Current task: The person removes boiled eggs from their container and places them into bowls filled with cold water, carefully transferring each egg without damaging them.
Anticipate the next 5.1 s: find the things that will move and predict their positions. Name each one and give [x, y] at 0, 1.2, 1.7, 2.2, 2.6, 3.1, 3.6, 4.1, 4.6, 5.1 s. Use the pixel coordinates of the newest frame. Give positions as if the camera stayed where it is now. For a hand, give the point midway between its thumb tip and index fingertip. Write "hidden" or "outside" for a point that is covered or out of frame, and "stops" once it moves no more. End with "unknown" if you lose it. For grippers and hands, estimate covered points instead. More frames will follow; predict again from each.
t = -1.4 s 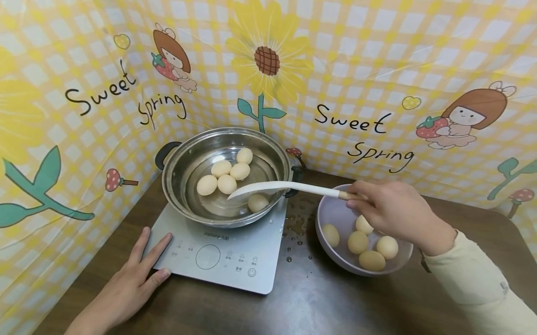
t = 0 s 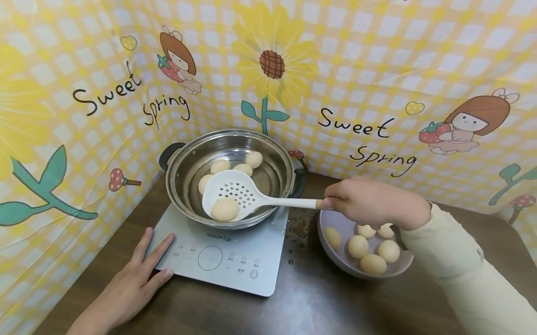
white slotted spoon: [262, 199] [319, 200] [363, 220] [377, 224] [388, 227] [414, 173] [382, 184] [306, 169] [281, 167] [279, 182]
pale boiled egg: [225, 209] [278, 196] [324, 212] [338, 221] [348, 227] [359, 246] stops
pale boiled egg: [243, 170] [243, 170] [243, 170] [243, 170] [243, 170] [243, 170] [243, 170] [243, 170] [243, 170] [231, 201]
right hand: [319, 208] [391, 220] [438, 250] unknown

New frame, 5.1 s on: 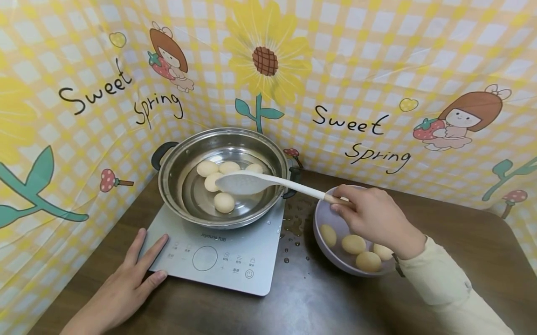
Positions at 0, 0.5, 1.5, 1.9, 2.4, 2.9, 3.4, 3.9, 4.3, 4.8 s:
white slotted spoon: [274, 181] [268, 190] [255, 199] [254, 199] [255, 198] [262, 198] [292, 196] [324, 208] [344, 214] [365, 229]
pale boiled egg: [224, 202] [220, 216] [219, 209] [216, 211] [214, 207] [220, 197] [251, 193] [293, 196] [325, 200] [337, 214]
right hand: [320, 204] [320, 208] [311, 213] [310, 211] [312, 210] [317, 210] [352, 213] [387, 227] [411, 237] [428, 257]

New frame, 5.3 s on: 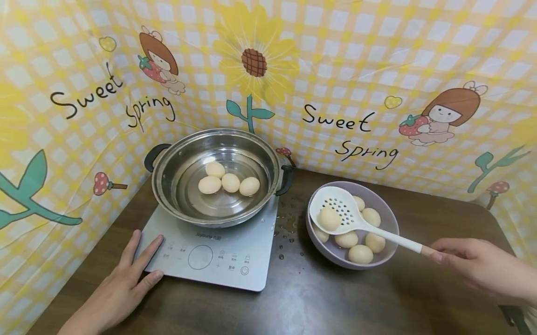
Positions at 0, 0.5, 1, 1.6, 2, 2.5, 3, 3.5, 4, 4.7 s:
white slotted spoon: [364, 224] [368, 217] [373, 193] [355, 188] [307, 172] [277, 188] [266, 185] [266, 182] [254, 196] [247, 197]
pale boiled egg: [249, 186] [249, 186] [249, 186] [249, 186] [249, 186] [237, 202] [238, 208] [232, 205] [209, 211] [204, 208]
right hand: [418, 256] [418, 251] [424, 236] [400, 232] [360, 211] [329, 207] [309, 203] [314, 200] [306, 205] [300, 205]

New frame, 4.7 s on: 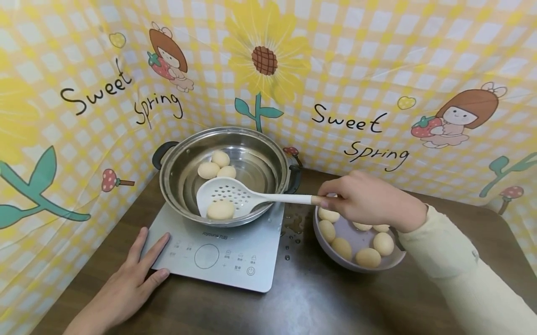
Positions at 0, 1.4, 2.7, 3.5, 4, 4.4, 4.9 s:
white slotted spoon: [256, 197] [275, 191] [339, 212] [378, 246] [385, 221] [408, 188] [389, 193]
pale boiled egg: [221, 210] [238, 188] [303, 203] [344, 231] [344, 227] [345, 251] [345, 251]
right hand: [309, 206] [327, 203] [404, 231] [439, 279] [443, 269] [455, 255] [425, 250]

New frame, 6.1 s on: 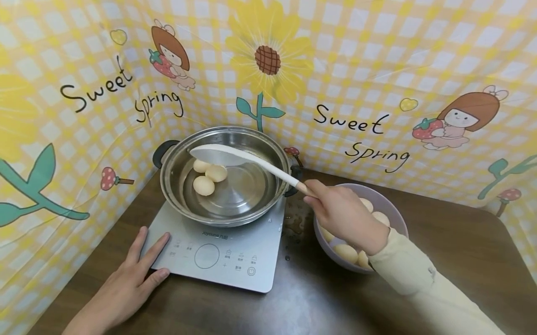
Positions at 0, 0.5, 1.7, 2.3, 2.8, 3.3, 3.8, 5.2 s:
white slotted spoon: [249, 157] [241, 166] [256, 197] [255, 198] [258, 197] [287, 198] [317, 204] [385, 224]
pale boiled egg: [203, 185] [203, 185] [218, 211] [218, 206] [233, 195] [264, 194] [293, 198] [362, 216]
right hand: [295, 195] [287, 200] [313, 215] [313, 212] [317, 210] [354, 216] [385, 224] [444, 268]

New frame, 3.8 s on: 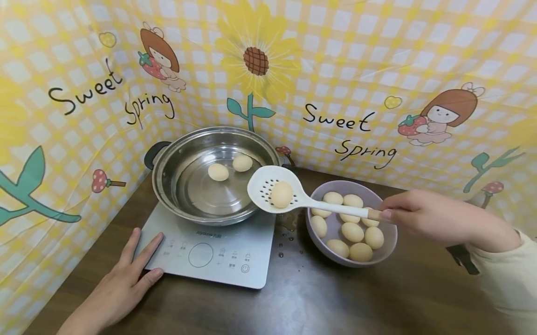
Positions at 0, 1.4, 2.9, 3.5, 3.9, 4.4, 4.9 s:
white slotted spoon: [306, 201] [374, 219] [349, 188] [281, 170] [253, 160] [232, 163] [227, 176]
pale boiled egg: [281, 195] [349, 211] [337, 222] [337, 222] [337, 222] hidden hidden
pale boiled egg: [218, 172] [218, 172] [218, 172] [218, 172] [218, 172] [218, 172] [189, 195]
right hand: [371, 218] [429, 260] [396, 242] [334, 208] [304, 194] [277, 189] [277, 194]

